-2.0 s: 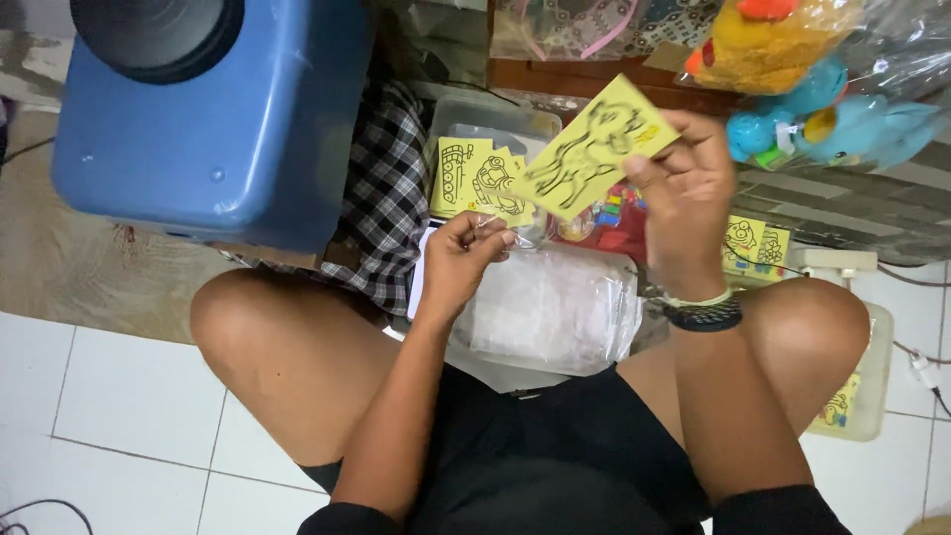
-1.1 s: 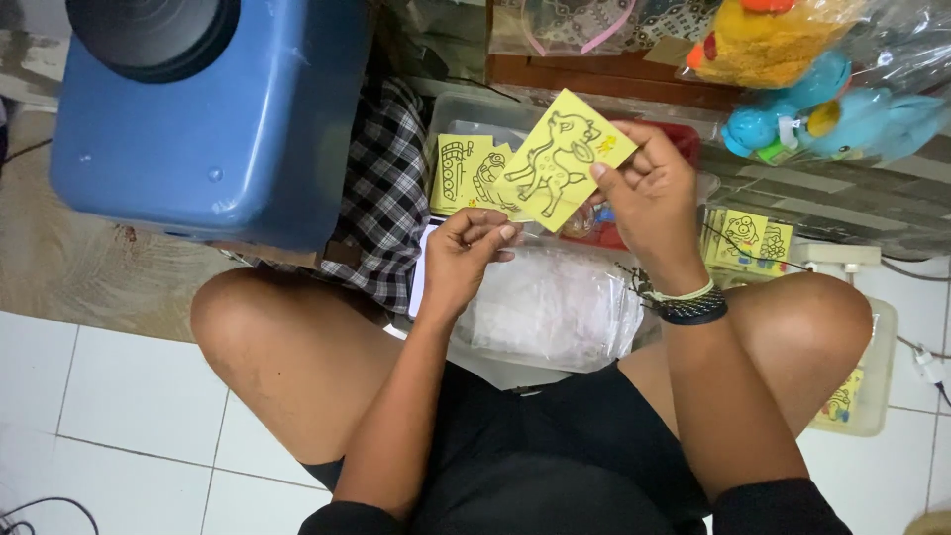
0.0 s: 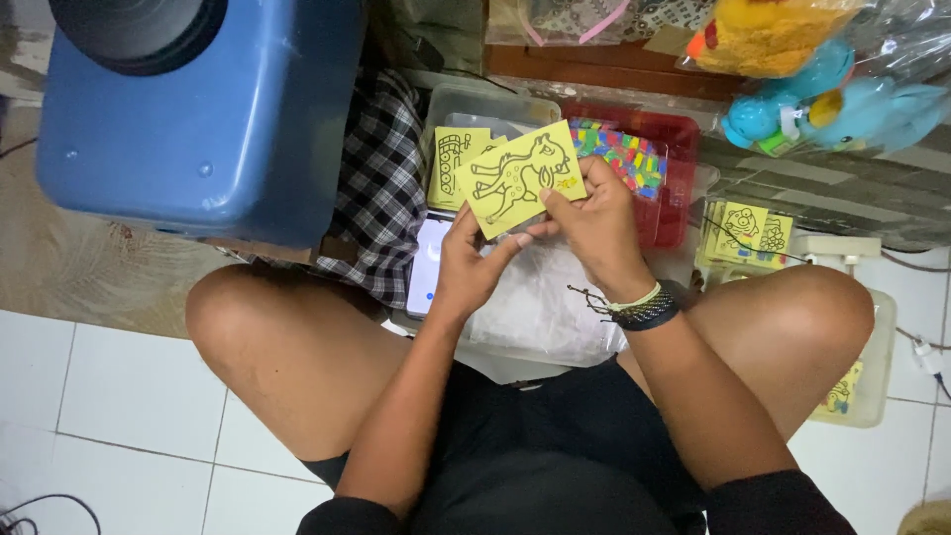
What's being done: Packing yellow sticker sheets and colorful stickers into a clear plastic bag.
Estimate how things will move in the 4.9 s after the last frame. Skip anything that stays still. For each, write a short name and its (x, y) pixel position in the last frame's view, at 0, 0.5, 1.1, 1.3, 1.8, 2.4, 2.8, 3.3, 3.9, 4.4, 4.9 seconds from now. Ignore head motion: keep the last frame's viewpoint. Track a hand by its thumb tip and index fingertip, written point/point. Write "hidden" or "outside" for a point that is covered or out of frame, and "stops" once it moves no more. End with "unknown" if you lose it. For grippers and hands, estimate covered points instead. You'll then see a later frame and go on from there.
yellow sticker sheet with deer drawing: (522, 178) (550, 269) (550, 183) (616, 134) (560, 183) (513, 249) (503, 264) (507, 278) (503, 263) (500, 240) (492, 240)
clear plastic bag: (513, 230) (517, 237) (501, 224) (520, 216) (537, 239) (513, 244) (503, 257) (508, 269) (504, 253) (501, 224) (493, 226)
left hand: (532, 243)/(516, 208) (507, 227)/(519, 220) (477, 214)/(480, 193) (504, 228)/(506, 207) (516, 243)/(522, 224) (502, 235)/(505, 223) (500, 228)/(501, 210) (510, 241)/(518, 228) (497, 224)/(501, 211) (497, 228)/(496, 217) (494, 229)/(488, 214)
right hand: (546, 188)/(557, 171) (568, 253)/(578, 252) (576, 187)/(586, 167) (645, 147)/(667, 132) (580, 184)/(592, 131) (534, 220)/(535, 212) (535, 250)/(532, 233) (530, 216)/(529, 213) (526, 231)/(522, 196) (615, 140)/(615, 130) (626, 190)/(630, 177)

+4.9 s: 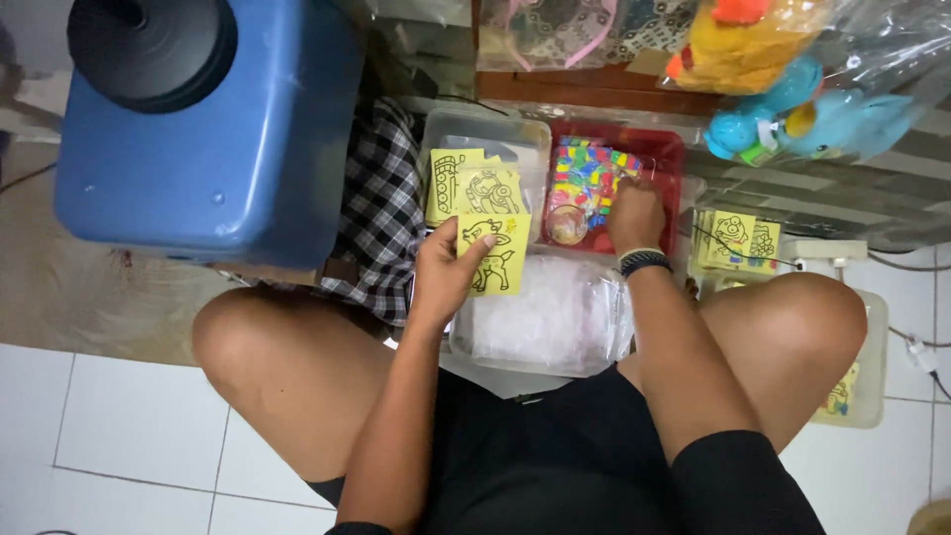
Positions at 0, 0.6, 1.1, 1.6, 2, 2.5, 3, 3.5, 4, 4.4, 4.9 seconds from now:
yellow sticker sheet with deer drawing: (492, 254) (488, 253) (525, 261) (537, 265) (533, 264) (522, 243) (491, 224) (488, 226) (489, 226) (487, 229) (502, 229)
clear plastic bag: (492, 241) (487, 241) (527, 251) (541, 255) (534, 255) (524, 235) (488, 213) (485, 215) (487, 214) (486, 218) (503, 220)
small multicolored sticker strip: hidden hidden (590, 207) (572, 229) (554, 239) (542, 260) (516, 248) (506, 252) stops
left hand: (494, 243)/(487, 229) (486, 242)/(483, 231) (519, 257)/(517, 243) (534, 264)/(534, 248) (531, 260)/(529, 243) (535, 263)/(526, 237) (492, 229)/(488, 235) (491, 230)/(484, 240) (493, 232)/(487, 237) (494, 233)/(485, 237) (498, 238)/(491, 239)
right hand: (620, 201)/(623, 188) (645, 177)/(640, 160) (594, 199)/(598, 180) (575, 226)/(575, 219) (562, 227)/(560, 235) (553, 235)/(553, 232) (563, 251)/(567, 251) (565, 233)/(553, 243) (560, 234)/(558, 239) (553, 221)/(561, 227) (600, 186)/(601, 185)

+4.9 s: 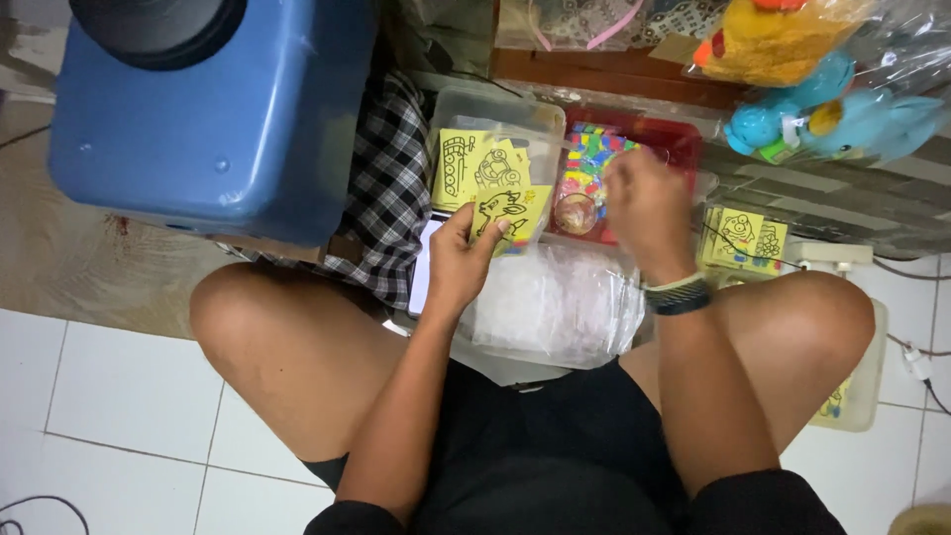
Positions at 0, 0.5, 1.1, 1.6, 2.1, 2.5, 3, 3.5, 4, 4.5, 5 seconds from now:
yellow sticker sheet with deer drawing: (510, 215) (544, 234) (536, 242) (530, 231) (520, 234) (514, 236) (506, 230) (530, 228) (835, 186) (891, 392) (752, 378)
clear plastic bag: (511, 207) (552, 221) (540, 234) (533, 222) (523, 220) (515, 225) (506, 227) (531, 225) (835, 186) (891, 392) (752, 378)
small multicolored sticker strip: (517, 245) (530, 255) (547, 266) (541, 260) (536, 253) (531, 262) (524, 250) (555, 243) (836, 242) (883, 421) hidden
left hand: (505, 225)/(498, 225) (533, 245)/(531, 232) (539, 247)/(534, 243) (534, 246)/(524, 208) (513, 221)/(511, 208) (505, 220)/(508, 193) (491, 216)/(486, 192) (488, 213)/(483, 209) (476, 212)/(477, 201) (493, 215)/(499, 209) (505, 239)/(503, 231)
right hand: (612, 176)/(613, 175) (619, 163)/(617, 169) (554, 215)/(554, 209) (564, 201)/(565, 207) (559, 194)/(554, 198) (556, 190)/(571, 149) (547, 208)/(542, 189) (554, 201)/(558, 176) (861, 193)/(881, 170) (927, 407)/(935, 406) (762, 387)/(789, 370)

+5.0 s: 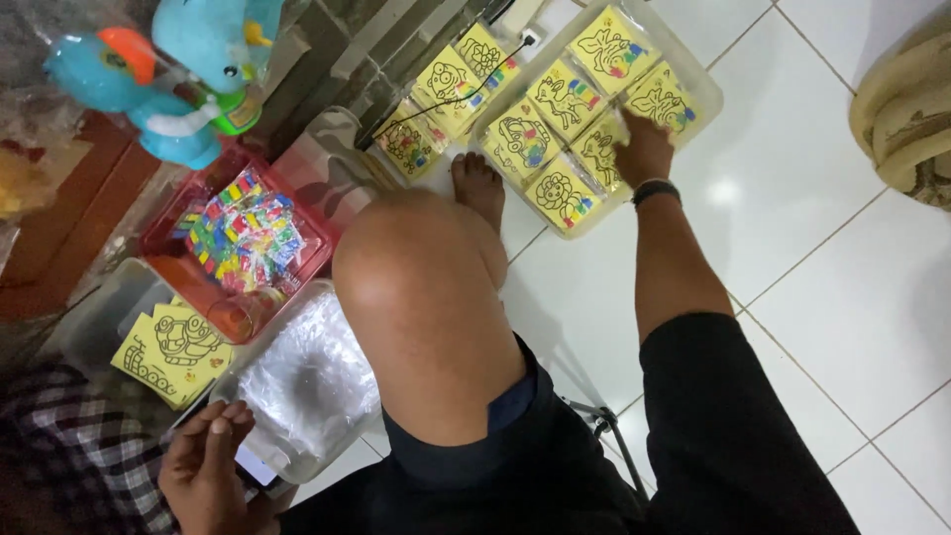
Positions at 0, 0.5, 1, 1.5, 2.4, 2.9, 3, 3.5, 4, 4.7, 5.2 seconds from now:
clear plastic bag: hidden hidden hidden (292, 387) (173, 434) (157, 431) (136, 421) (170, 449) (165, 447) (172, 458) (172, 436)
left hand: (219, 424)/(221, 410) (261, 404)/(258, 395) (316, 383)/(302, 368) (292, 402)/(280, 381) (140, 460)/(120, 450) (116, 472)/(96, 465) (132, 464)/(113, 452) (189, 444)/(178, 425) (172, 436)/(164, 425) (211, 438)/(150, 431) (181, 440)/(165, 427)
right hand: (621, 147)/(624, 106) (605, 184)/(601, 146) (523, 140)/(518, 144) (120, 495)/(90, 485) (179, 402)/(156, 398) (177, 376)/(150, 373) (119, 373)/(109, 355) (151, 445)/(132, 451) (137, 460)/(71, 447) (143, 461)/(153, 447) (168, 432)/(138, 422)

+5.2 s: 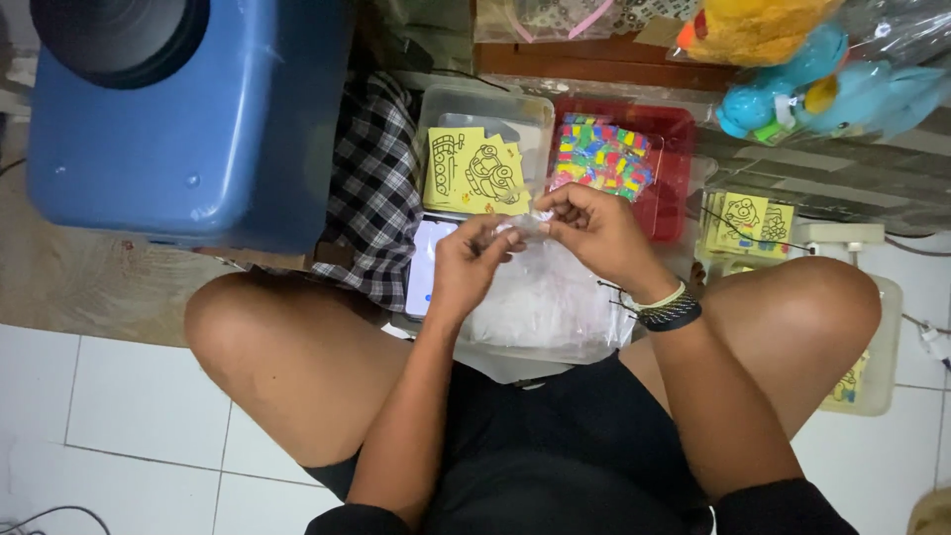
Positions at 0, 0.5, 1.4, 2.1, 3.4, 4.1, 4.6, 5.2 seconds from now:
clear plastic bag: (523, 233) (429, 207) (450, 186) (443, 178) (516, 242) (502, 246) (511, 234) (486, 206)
yellow sticker sheet with car drawing: (495, 177) (482, 172) (545, 142) (492, 169) (534, 193) (501, 255) (509, 245) (485, 224)
left hand: (515, 239)/(510, 220) (427, 200)/(423, 189) (459, 210)/(457, 198) (440, 204)/(434, 194) (512, 240)/(506, 225) (502, 236)/(497, 220) (515, 247)/(505, 210) (490, 227)/(478, 213)
right hand: (541, 232)/(538, 207) (491, 195)/(482, 170) (560, 131)/(571, 124) (530, 160)/(526, 156) (561, 167)/(555, 158) (526, 231)/(527, 222) (533, 215)/(530, 213) (606, 188)/(622, 148)

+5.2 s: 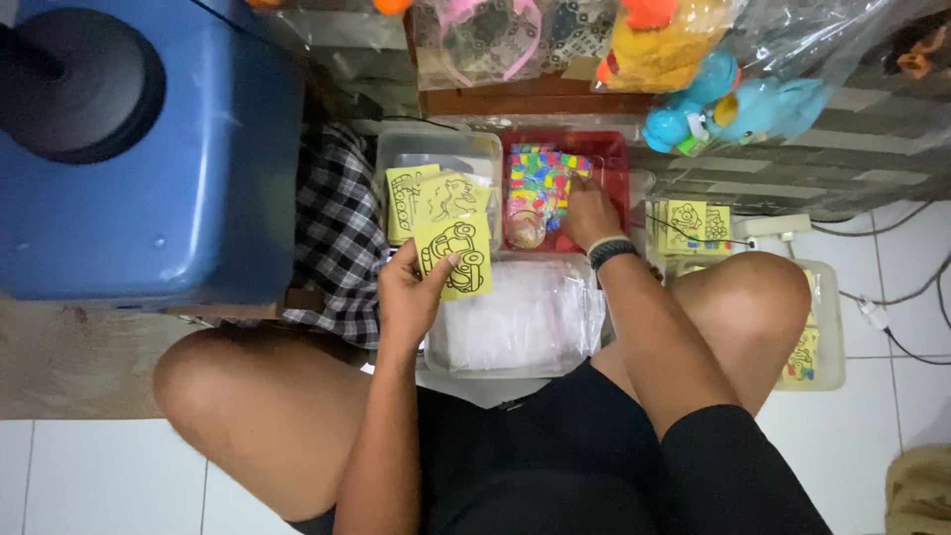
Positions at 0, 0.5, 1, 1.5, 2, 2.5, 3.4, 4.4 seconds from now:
clear plastic bag: (452, 241) (445, 244) (475, 247) (493, 254) (490, 256) (486, 253) (442, 234) (458, 234)
yellow sticker sheet with car drawing: (453, 257) (448, 257) (473, 259) (489, 264) (488, 266) (486, 266) (445, 248) (459, 246)
small multicolored sticker strip: hidden hidden (539, 203) (517, 238) (498, 246) (499, 258) (462, 231) (474, 235)
left hand: (458, 260)/(445, 248) (450, 260)/(438, 255) (471, 265)/(462, 249) (487, 270)/(480, 254) (488, 272)/(480, 256) (488, 271)/(477, 260) (451, 247)/(440, 242) (463, 248)/(453, 242)
right hand: (564, 212)/(574, 174) (577, 218)/(577, 199) (537, 198)/(539, 185) (522, 233)/(522, 227) (502, 232)/(496, 227) (500, 228)/(497, 228) (509, 249)/(507, 246) (539, 188)/(544, 186)

